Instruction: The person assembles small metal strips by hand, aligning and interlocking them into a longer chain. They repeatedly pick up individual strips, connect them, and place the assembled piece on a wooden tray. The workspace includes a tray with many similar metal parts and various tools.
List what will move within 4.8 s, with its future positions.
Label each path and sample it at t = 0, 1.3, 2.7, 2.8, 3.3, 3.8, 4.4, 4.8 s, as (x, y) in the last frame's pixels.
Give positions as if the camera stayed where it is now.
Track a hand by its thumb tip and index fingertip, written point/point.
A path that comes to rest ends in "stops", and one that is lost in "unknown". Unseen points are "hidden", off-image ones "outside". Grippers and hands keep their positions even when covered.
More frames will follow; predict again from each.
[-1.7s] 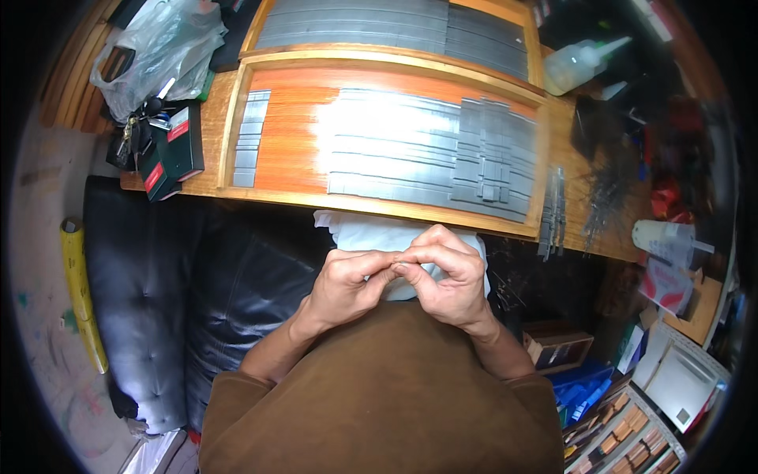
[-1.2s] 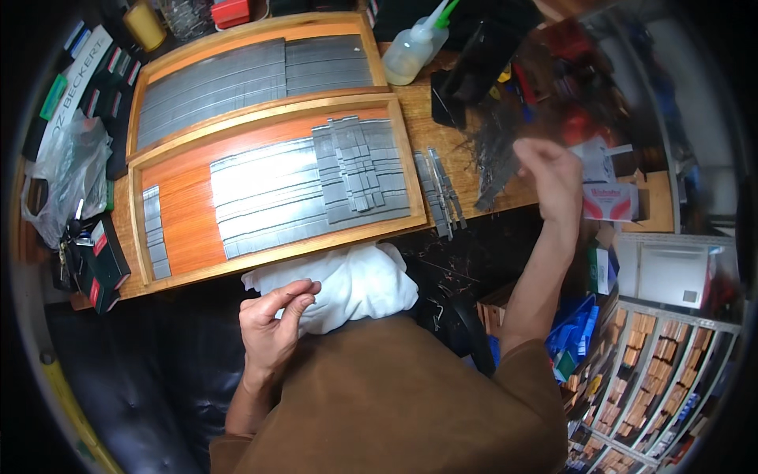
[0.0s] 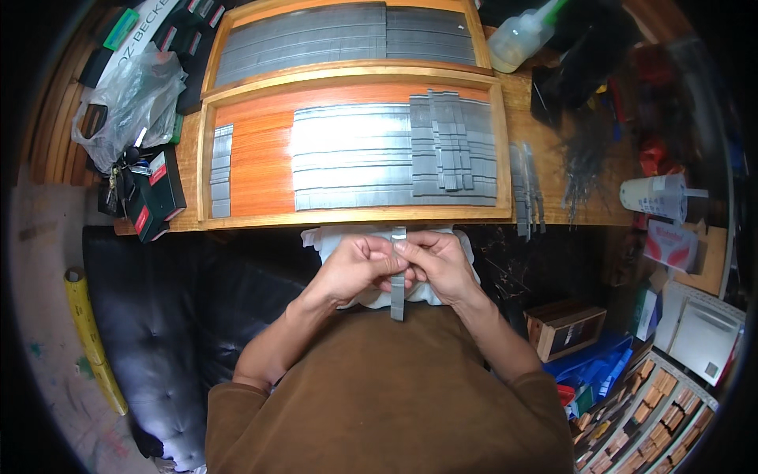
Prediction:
flat strip of stacked metal needles: (398, 275) (393, 291) (371, 272) (373, 274) (372, 272) (372, 272) (380, 276) (389, 283)
left hand: (407, 259)/(411, 261) (403, 275)/(409, 274) (377, 274)/(386, 262) (378, 274)/(386, 262) (377, 275)/(381, 259) (374, 274)/(383, 264) (388, 259)/(385, 268) (396, 278)/(394, 271)
right hand: (400, 244)/(394, 249) (390, 258)/(389, 262) (369, 277)/(374, 267) (369, 280)/(372, 264) (374, 276)/(371, 265) (375, 278)/(374, 266) (429, 255)/(440, 241) (400, 274)/(406, 261)

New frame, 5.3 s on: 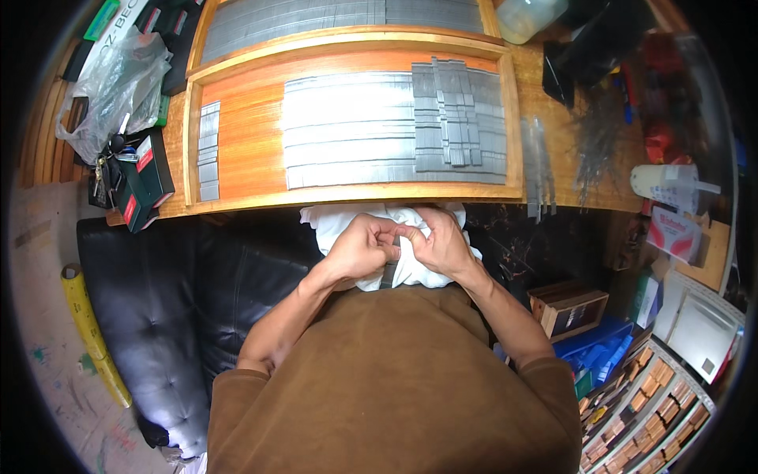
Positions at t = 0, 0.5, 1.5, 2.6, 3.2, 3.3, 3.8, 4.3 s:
flat strip of stacked metal needles: (391, 261) (373, 256) (378, 246) hidden (360, 241) (360, 242) (366, 243) (364, 251)
white cloth: (403, 249) (404, 248) (363, 221) stops
left hand: (401, 253)/(408, 243) (383, 252)/(384, 247) (385, 253)/(390, 247) (372, 250)/(379, 234) (363, 243)/(374, 230) (363, 245)/(373, 232) (363, 243)/(377, 234) (366, 251)/(375, 243)
right hand: (401, 228)/(405, 217) (439, 225)/(453, 215) (381, 250)/(379, 238) (362, 264)/(352, 242) (349, 255)/(346, 226) (353, 252)/(350, 228) (362, 249)/(360, 235) (360, 257)/(361, 243)

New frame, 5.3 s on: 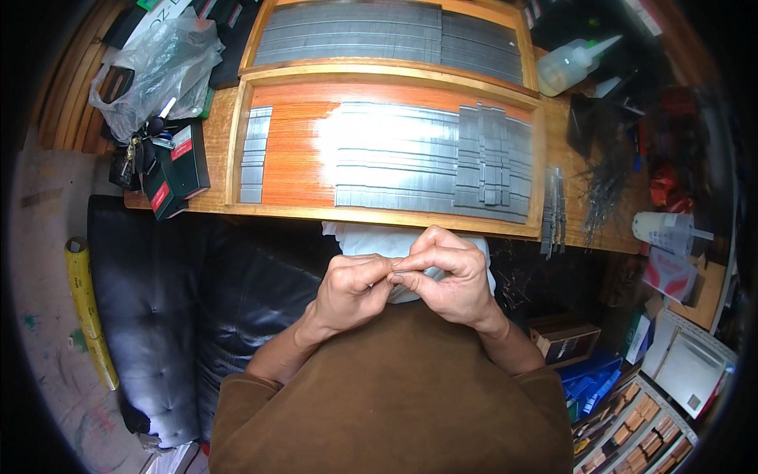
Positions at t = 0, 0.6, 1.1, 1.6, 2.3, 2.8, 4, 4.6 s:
left hand: (393, 274)/(403, 270) (395, 274)/(411, 263) (396, 274)/(412, 262) (403, 275)/(414, 258) (396, 260)/(404, 247) (427, 277)/(442, 264) (396, 270)/(402, 266) (394, 275)/(406, 264)
right hand: (393, 279)/(396, 267) (397, 278)/(400, 267) (397, 278)/(404, 270) (404, 274)/(408, 264) (588, 230)/(584, 231) (487, 269)/(493, 266) (395, 274)/(394, 260) (392, 281)/(395, 270)

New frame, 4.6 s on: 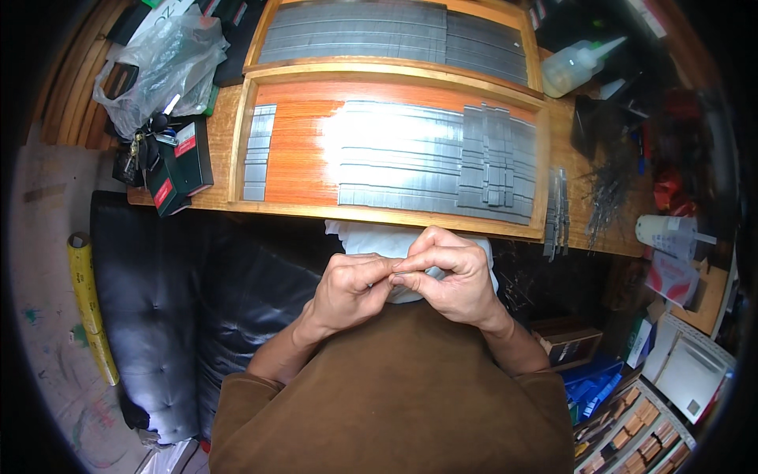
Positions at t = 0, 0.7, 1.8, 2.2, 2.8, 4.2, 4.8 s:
flat strip of stacked metal needles: (394, 274) (392, 278) (389, 281) (389, 283) (391, 281) (390, 259) (404, 274)
left hand: (396, 275)/(409, 264) (390, 277)/(406, 265) (388, 281)/(403, 264) (393, 281)/(404, 269) (396, 282)/(402, 280) (395, 257)/(397, 251) (407, 273)/(411, 265)
right hand: (394, 281)/(397, 269) (391, 285)/(393, 273) (394, 284)/(388, 276) (392, 287)/(389, 277) (393, 286)/(394, 277) (406, 287)/(421, 268) (418, 287)/(426, 277)

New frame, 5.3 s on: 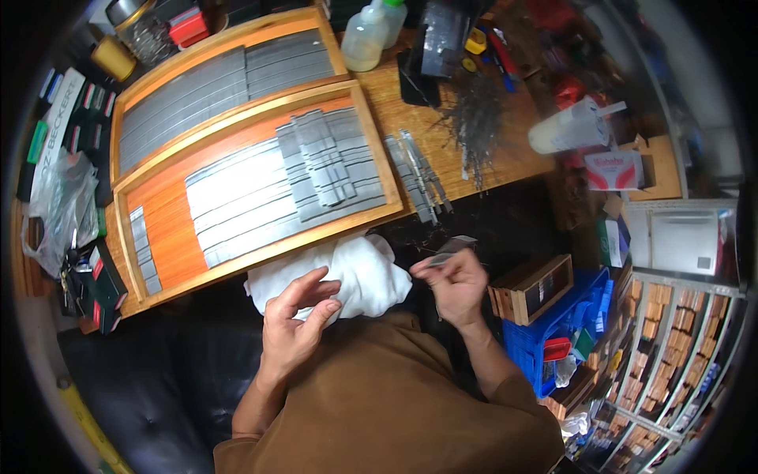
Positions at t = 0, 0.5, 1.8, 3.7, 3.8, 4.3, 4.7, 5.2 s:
flat strip of stacked metal needles: (445, 252) (445, 241) (333, 293) (320, 318) (316, 317) (308, 318) (306, 317) (257, 325)
left hand: (337, 304)/(325, 269) (345, 291)/(345, 267) (337, 283)/(339, 283) (323, 300)/(331, 302) (317, 302)/(325, 302) (310, 300)/(317, 301) (306, 300)/(314, 297) (270, 313)/(276, 296)
right hand: (421, 271)/(438, 272) (430, 276)/(449, 274) (348, 332)/(364, 324) (402, 391)/(390, 378) outside/(495, 464) outside/(495, 472) outside/(493, 473) (248, 301)/(232, 289)

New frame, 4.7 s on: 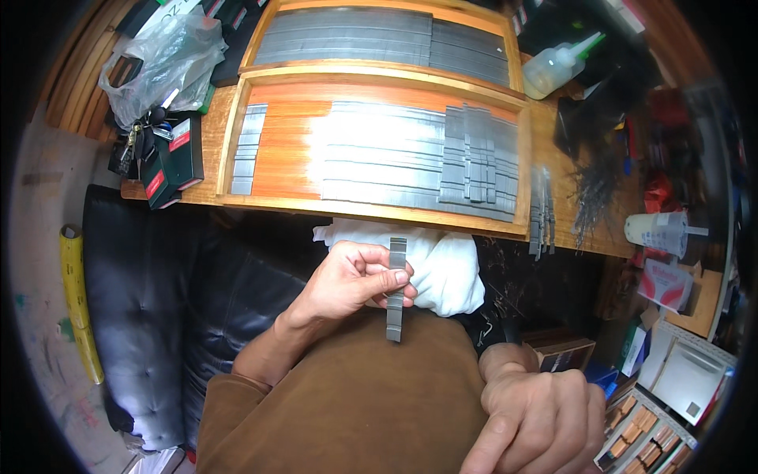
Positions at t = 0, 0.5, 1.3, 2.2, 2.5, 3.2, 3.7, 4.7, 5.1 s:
flat strip of stacked metal needles: (396, 289) (336, 282) (248, 147) (250, 138) stops
narrow strip of stacked metal needles: hidden hidden hidden hidden hidden (337, 152) (337, 152) (330, 127) (307, 150)
left hand: (405, 273)/(409, 274) (373, 271)/(385, 257) (286, 216)/(268, 189) (287, 199)/(273, 189) (285, 194)/(273, 188) (274, 193)/(268, 189) (332, 182)/(327, 164) (326, 139)/(326, 125) (286, 153)/(288, 147)
right hand: outside (364, 250)/(353, 231) (273, 103)/(278, 93) (263, 155)/(270, 160) (280, 137)/(282, 146) (295, 71)/(303, 89) (305, 63)/(331, 82) (318, 98)/(328, 89) (360, 89)/(374, 73)

